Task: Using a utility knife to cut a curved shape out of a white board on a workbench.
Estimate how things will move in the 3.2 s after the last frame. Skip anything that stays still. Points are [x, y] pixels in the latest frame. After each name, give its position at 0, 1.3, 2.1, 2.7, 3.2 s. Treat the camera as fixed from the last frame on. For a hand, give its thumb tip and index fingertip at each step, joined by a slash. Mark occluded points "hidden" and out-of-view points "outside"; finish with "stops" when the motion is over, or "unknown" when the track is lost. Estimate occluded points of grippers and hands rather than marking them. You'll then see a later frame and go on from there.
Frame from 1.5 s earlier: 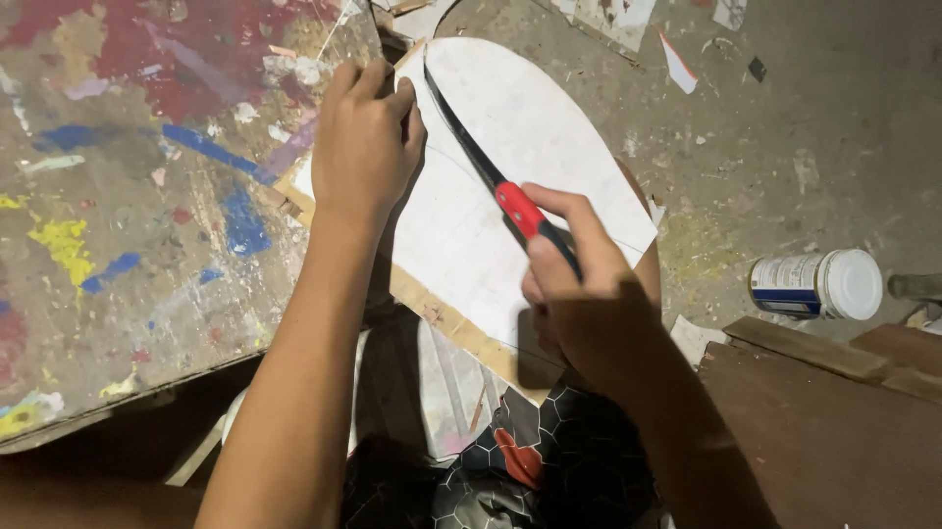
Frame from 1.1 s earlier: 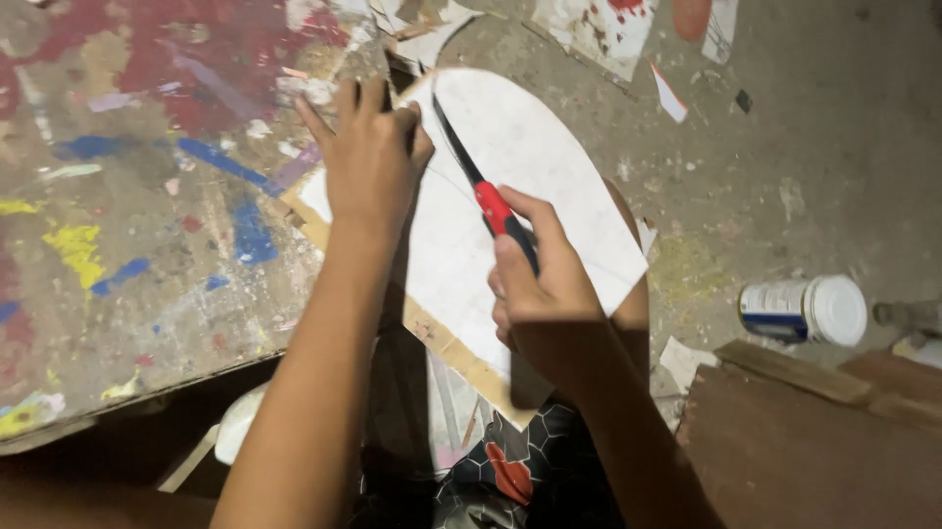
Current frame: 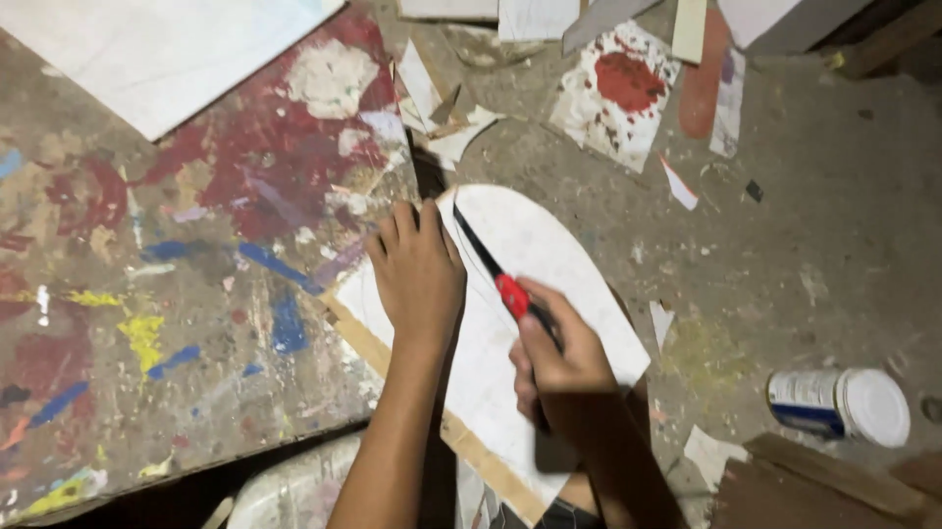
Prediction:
red and black handled saw knife: [509, 291] [478, 269] [468, 233] [624, 220] [575, 229]
left hand: [441, 233]/[428, 214] [441, 235]/[437, 228] [440, 234]/[437, 234] [437, 236]/[437, 217] [449, 249]/[435, 213]
right hand: [525, 324]/[514, 285] [484, 293]/[484, 257] [474, 239]/[477, 222] [610, 256]/[637, 214] [573, 272]/[587, 236]

